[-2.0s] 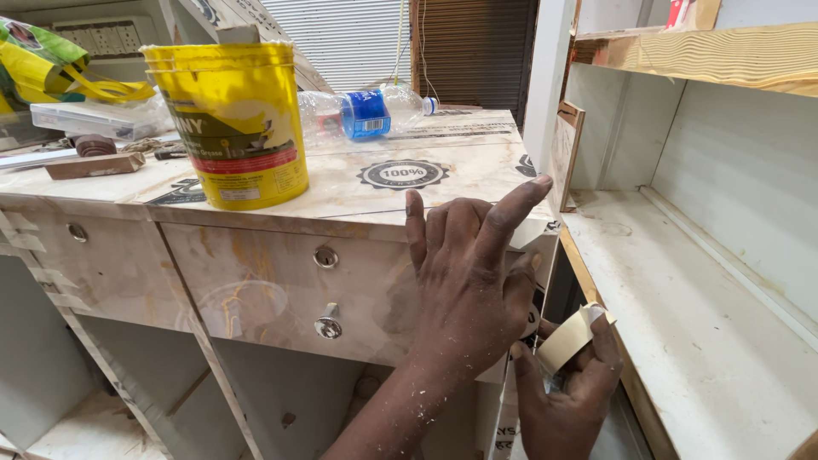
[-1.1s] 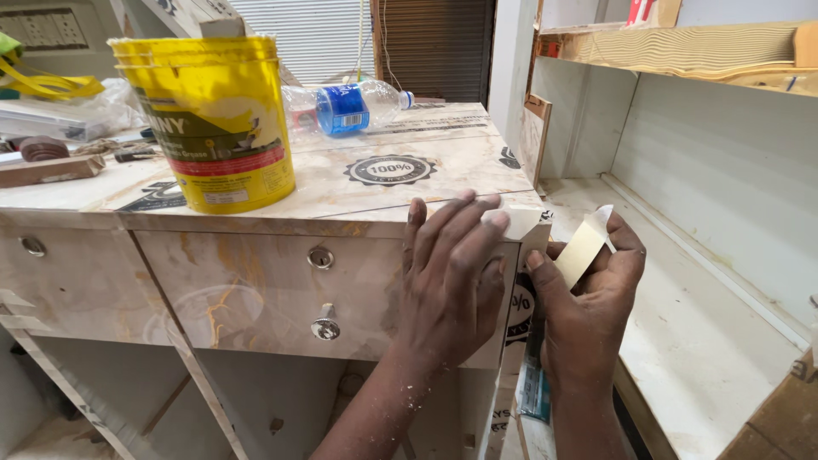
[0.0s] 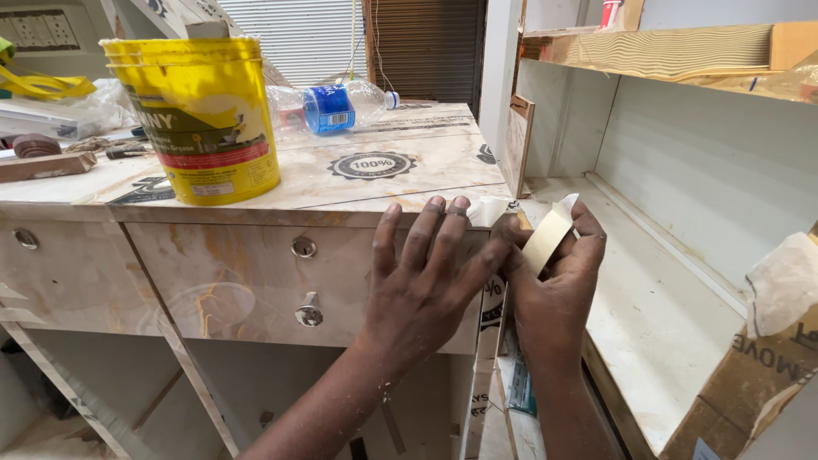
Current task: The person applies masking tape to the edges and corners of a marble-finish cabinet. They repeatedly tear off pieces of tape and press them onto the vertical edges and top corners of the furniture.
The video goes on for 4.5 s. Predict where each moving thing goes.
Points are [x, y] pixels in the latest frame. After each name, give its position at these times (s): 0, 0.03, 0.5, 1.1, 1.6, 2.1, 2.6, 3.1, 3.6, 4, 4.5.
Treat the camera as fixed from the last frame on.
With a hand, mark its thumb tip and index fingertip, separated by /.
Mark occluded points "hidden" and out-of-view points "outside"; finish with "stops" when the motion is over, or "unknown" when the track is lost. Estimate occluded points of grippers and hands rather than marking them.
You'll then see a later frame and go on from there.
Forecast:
roll of cream masking tape: [547, 239] [548, 240] [553, 235] [548, 234] [542, 221] [536, 218] [534, 218] [552, 265] [560, 366] [516, 431] [524, 391]
left hand: [476, 265]/[508, 224] [476, 264]/[507, 222] [468, 265]/[481, 242] [467, 269]/[480, 253] [459, 275]/[477, 247] [452, 274]/[467, 243] [449, 274]/[470, 239] [452, 272]/[456, 258] [455, 334]/[441, 330] [485, 452]/[471, 393] [483, 379]/[461, 368]
right hand: [505, 241]/[567, 204] [505, 241]/[567, 203] [503, 240]/[571, 200] [500, 242]/[565, 198] [505, 234]/[554, 187] [503, 236]/[554, 187] [505, 223]/[549, 192] [541, 265]/[570, 231] [554, 376]/[560, 347] outside/[498, 417] [501, 396]/[530, 364]

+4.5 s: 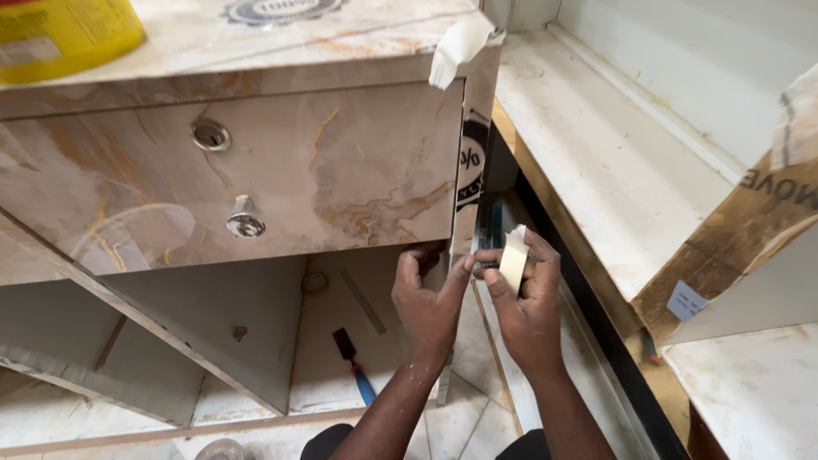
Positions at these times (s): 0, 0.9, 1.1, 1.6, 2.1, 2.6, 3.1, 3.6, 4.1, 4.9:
roll of cream masking tape: [514, 264] [510, 297] [513, 296] [508, 302] [495, 327] [485, 331] [488, 318] [512, 264] [527, 284] [526, 311]
left hand: [470, 259]/[443, 252] [465, 316]/[452, 282] [462, 319]/[457, 289] [445, 315]/[438, 283] [456, 356]/[452, 325] [467, 342]/[452, 319] [461, 331]/[447, 304] [450, 284]/[422, 264] [434, 289]/[398, 266] [433, 324]/[414, 293]
right hand: [490, 273]/[519, 235] [494, 317]/[517, 280] [495, 317]/[520, 280] [493, 322]/[513, 287] [484, 340]/[500, 309] [475, 356]/[467, 330] [476, 347]/[457, 317] [489, 298]/[495, 268] [506, 317]/[507, 295] [514, 339]/[514, 313]

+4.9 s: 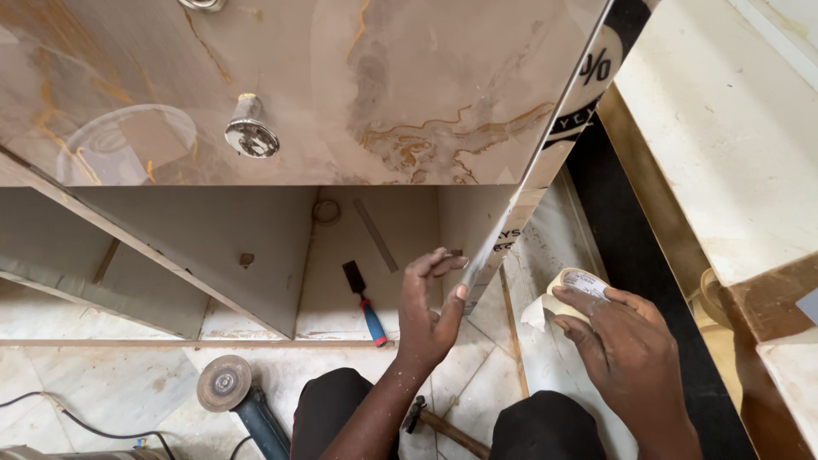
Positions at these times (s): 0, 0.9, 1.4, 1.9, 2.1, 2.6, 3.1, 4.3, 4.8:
roll of cream masking tape: [578, 294] [563, 316] [542, 319] [517, 309] [507, 305] [484, 299] stops
left hand: [459, 291]/[442, 255] [625, 167]/[678, 23] [657, 87]/outside [641, 79]/outside [620, 81]/outside [616, 71]/outside [649, 81]/outside [778, 50]/outside [692, 44]/outside
right hand: [557, 323]/[562, 294] [557, 326]/[560, 287] [538, 317]/[536, 289] [517, 311]/[516, 283] [512, 311]/[505, 278] [507, 283]/[489, 274] [504, 283]/[487, 275] [490, 298]/[486, 275] [486, 298]/[487, 270]

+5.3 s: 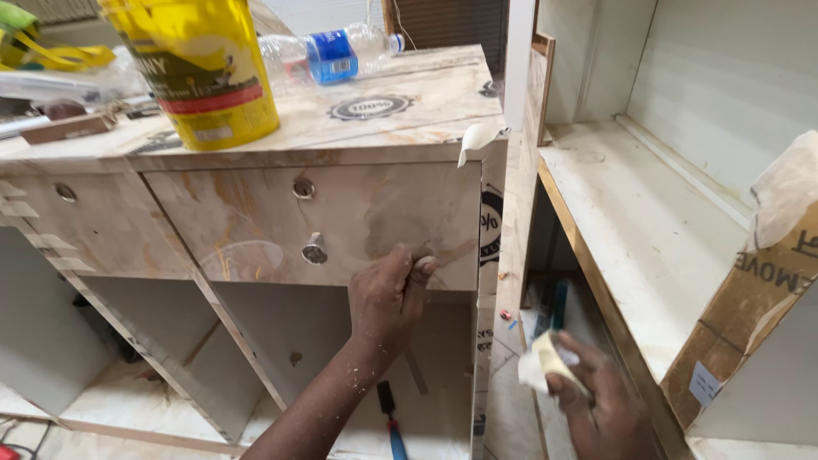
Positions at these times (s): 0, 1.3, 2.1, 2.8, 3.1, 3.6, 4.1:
roll of cream masking tape: [556, 365] [529, 334] [534, 315] [535, 311] [540, 308] [532, 291] [526, 285]
left hand: [435, 259]/[428, 255] [470, 347]/[454, 336] [468, 331]/[453, 322] [467, 332]/[449, 323] [469, 330]/[452, 322] [482, 321]/[462, 310] [476, 305]/[461, 286]
right hand: [554, 375]/[567, 345] [506, 362]/[514, 338] [512, 336]/[511, 323] [510, 333]/[515, 322] [517, 331]/[521, 322] [525, 316]/[519, 301] [505, 308]/[511, 291]

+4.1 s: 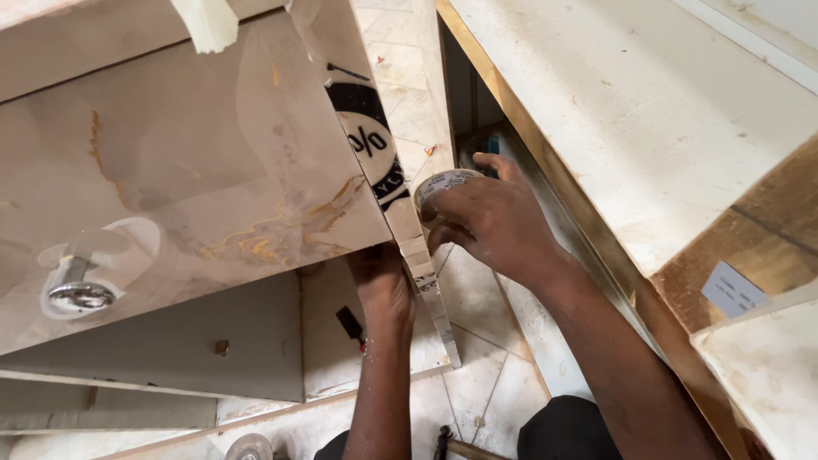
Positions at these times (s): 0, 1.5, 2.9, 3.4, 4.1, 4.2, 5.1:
roll of cream masking tape: [447, 195] [440, 227] [494, 175] [447, 75] [407, 22] [412, 28] [388, 243]
left hand: [393, 232]/[368, 212] [427, 317]/[357, 278] [372, 305]/[341, 294] unknown
right hand: [428, 235]/[430, 210] [420, 244]/[439, 194] [457, 197]/[504, 139] [345, 101]/outside [297, 56]/outside [301, 63]/outside [363, 294]/[370, 89]

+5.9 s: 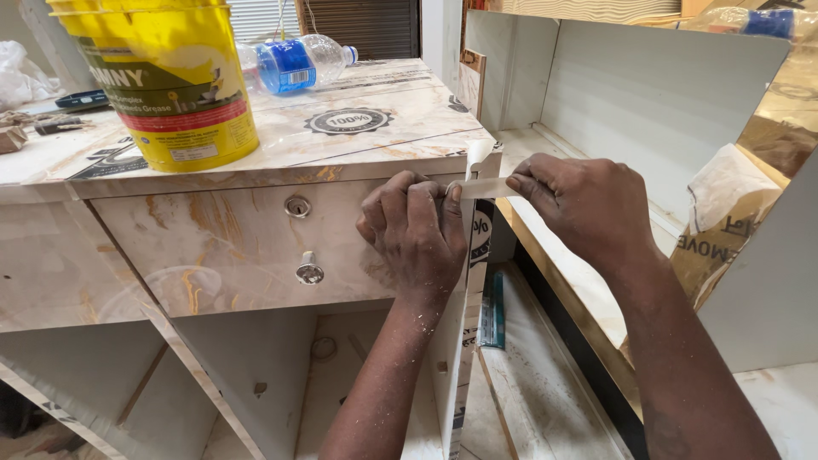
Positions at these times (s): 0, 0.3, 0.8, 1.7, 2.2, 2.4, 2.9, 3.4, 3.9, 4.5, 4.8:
left hand: [456, 188]/[442, 193] [454, 187]/[440, 191] [456, 193]/[442, 196] [460, 198]/[447, 203] [451, 199]/[438, 206] [450, 199]/[437, 208] [467, 194]/[415, 197] [472, 183]/[431, 188] [471, 194]/[430, 190] [440, 196]/[419, 195] [466, 219]/[457, 191]
right hand: [509, 182]/[522, 181] [507, 175]/[523, 174] [510, 169]/[524, 163] [514, 155]/[529, 146] [504, 176]/[531, 154] [497, 181]/[530, 157] [489, 186]/[528, 168] [493, 194]/[514, 184] [488, 194]/[504, 185] stops

